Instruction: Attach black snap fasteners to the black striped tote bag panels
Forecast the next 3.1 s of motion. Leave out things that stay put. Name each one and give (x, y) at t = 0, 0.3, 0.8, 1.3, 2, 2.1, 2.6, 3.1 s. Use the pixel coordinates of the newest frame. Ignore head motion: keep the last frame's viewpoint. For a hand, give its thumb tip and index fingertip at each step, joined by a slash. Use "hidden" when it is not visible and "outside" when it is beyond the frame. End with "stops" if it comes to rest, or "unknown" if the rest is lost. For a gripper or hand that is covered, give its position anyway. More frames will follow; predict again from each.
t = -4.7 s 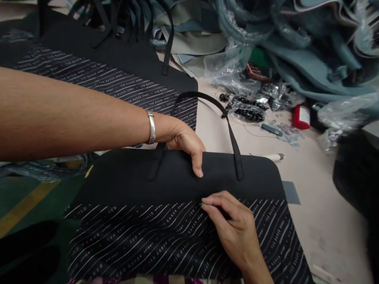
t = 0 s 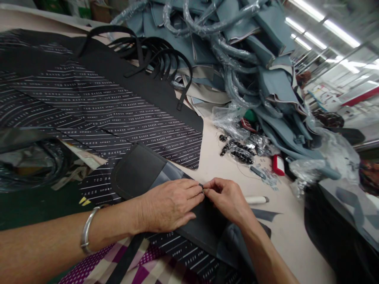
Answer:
white-handled hand tool: (253, 200) (253, 200) (253, 200) (243, 200) (243, 204) (235, 202) (235, 202) hidden
right hand: (207, 191)/(203, 192) (208, 192)/(204, 192) (209, 191)/(204, 194) (243, 193)/(234, 184) (274, 204)/(271, 204) (267, 195)/(261, 202) (265, 187)/(250, 196) unknown

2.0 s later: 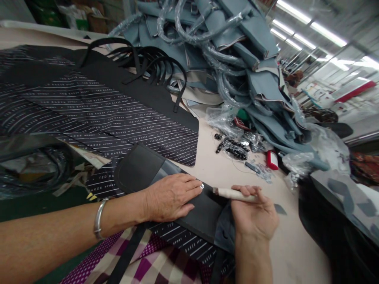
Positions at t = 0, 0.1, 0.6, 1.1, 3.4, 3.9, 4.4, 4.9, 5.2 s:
black striped tote bag panel: (181, 221) (181, 221) (181, 221) (181, 221) hidden hidden outside stops
white-handled hand tool: (237, 195) (230, 194) (229, 193) hidden (271, 210) stops
right hand: (262, 191)/(261, 192) (257, 184)/(251, 191) (253, 176)/(241, 185) unknown

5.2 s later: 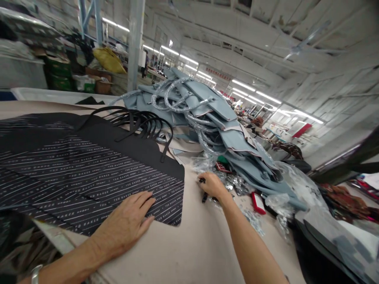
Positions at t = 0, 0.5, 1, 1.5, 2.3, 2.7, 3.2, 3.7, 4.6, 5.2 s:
black striped tote bag panel: (118, 174) (118, 174) (118, 174) (118, 174) (118, 174) (118, 174) (118, 174) (118, 174) (118, 174) (126, 184)
strip of black snap fasteners: (202, 181) (184, 223) (185, 242) (181, 237) (175, 234) (168, 239) (165, 274) (163, 281) hidden hidden
left hand: (151, 215)/(156, 201) (173, 229)/(175, 220) (190, 248)/(183, 243) (185, 226)/(181, 225) (180, 217)/(176, 215) (178, 223)/(178, 213) (180, 273)/(182, 235) outside/(183, 242) (167, 283)/(185, 255) (129, 142)/(126, 137)
right hand: (197, 178)/(198, 176) (186, 229)/(185, 218) (187, 245)/(184, 236) (179, 245)/(185, 243) (179, 249)/(176, 243) (188, 244)/(185, 241) (181, 269)/(171, 264) (179, 277)/(167, 276) unknown

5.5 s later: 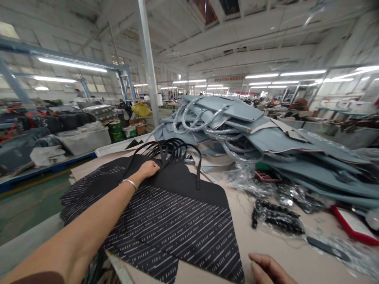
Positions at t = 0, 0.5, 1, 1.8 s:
black striped tote bag panel: (166, 213) (160, 242) (158, 271) outside
left hand: (162, 169)/(159, 167) (167, 191)/(164, 188) (161, 207)/(159, 203) (177, 213)/(173, 211)

